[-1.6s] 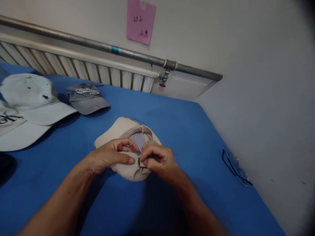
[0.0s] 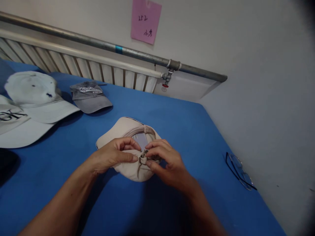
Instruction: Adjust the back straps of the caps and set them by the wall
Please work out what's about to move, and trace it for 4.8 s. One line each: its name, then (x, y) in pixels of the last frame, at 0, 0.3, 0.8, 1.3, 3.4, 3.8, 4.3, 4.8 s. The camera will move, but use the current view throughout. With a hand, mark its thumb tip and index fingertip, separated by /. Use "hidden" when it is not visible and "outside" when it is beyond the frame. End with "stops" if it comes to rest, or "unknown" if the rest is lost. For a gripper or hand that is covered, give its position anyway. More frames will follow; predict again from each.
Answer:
right hand: (149, 160)/(146, 159) (146, 160)/(142, 160) (145, 157)/(142, 161) (144, 154)/(141, 157) (148, 151)/(145, 155) (153, 159)/(145, 155) (153, 160)/(145, 155) (161, 153)/(151, 148)

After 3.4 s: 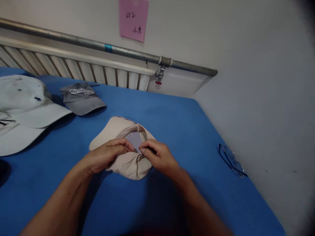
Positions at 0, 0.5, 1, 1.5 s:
right hand: (142, 148)/(139, 152) (147, 155)/(139, 152) (147, 156)/(139, 152) (153, 148)/(144, 144)

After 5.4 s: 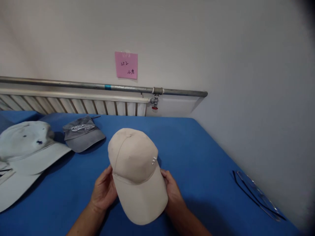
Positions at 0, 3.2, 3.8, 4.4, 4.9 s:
beige baseball cap: (137, 172) (135, 188) (113, 191) (132, 177) (125, 190)
left hand: (115, 166)/(115, 162) (118, 173)/(124, 166) (97, 158)/(102, 154) (111, 166)/(111, 160) (93, 161)/(103, 158)
right hand: (158, 169)/(155, 171) (155, 173)/(148, 172) (135, 201)/(126, 187) (154, 170)/(149, 163) (153, 179)/(145, 168)

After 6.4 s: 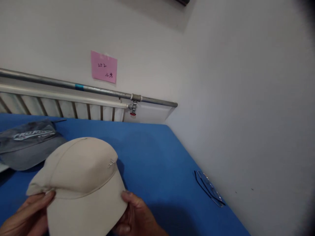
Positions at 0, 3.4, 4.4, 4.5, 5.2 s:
beige baseball cap: (83, 185) (169, 134) stops
gray baseball cap: (31, 144) (31, 144) (41, 142) (58, 142) (124, 172)
right hand: (121, 192)/(115, 194) (181, 151)/(181, 151) (160, 159)/(162, 156) (159, 159)/(161, 156) (152, 169)/(151, 159)

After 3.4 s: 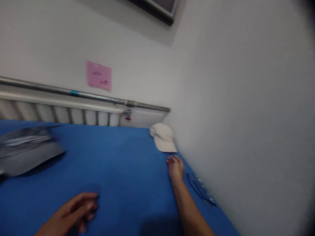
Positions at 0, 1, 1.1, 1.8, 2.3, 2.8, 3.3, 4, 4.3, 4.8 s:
gray baseball cap: (30, 149) (34, 146) (52, 146) (118, 174) (106, 184) (99, 195) (88, 203) (84, 208) (82, 204) (82, 200)
left hand: (93, 197)/(93, 191) (50, 157)/(45, 161) (62, 160)/(61, 159) (77, 178)/(77, 180) (85, 178)/(86, 170) (91, 204)/(86, 205) (77, 200)/(81, 191) (78, 200)/(83, 187) (77, 201)/(85, 184) (77, 194)/(84, 180)
right hand: (175, 153)/(175, 154) (154, 161)/(156, 159) (153, 162)/(156, 159) (146, 171)/(146, 161) (126, 186)/(125, 185) unknown

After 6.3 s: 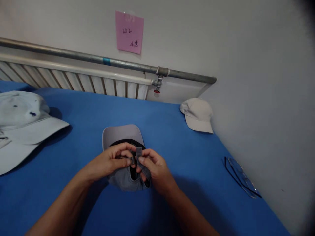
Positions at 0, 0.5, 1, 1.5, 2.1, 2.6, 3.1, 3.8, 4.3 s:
left hand: (134, 160)/(137, 152) (137, 162)/(137, 163) (134, 155)/(133, 159) (134, 156)/(133, 162) (136, 162)/(133, 168) (136, 161)/(132, 166) (137, 163)/(131, 168) (136, 161)/(131, 164) (134, 159)/(131, 158)
right hand: (139, 157)/(138, 156) (139, 160)/(143, 158) (143, 155)/(142, 154) (141, 160)/(143, 163) (139, 166)/(142, 168) (141, 166)/(139, 167) (139, 169)/(139, 164) (136, 169)/(135, 163) (136, 169)/(133, 163)

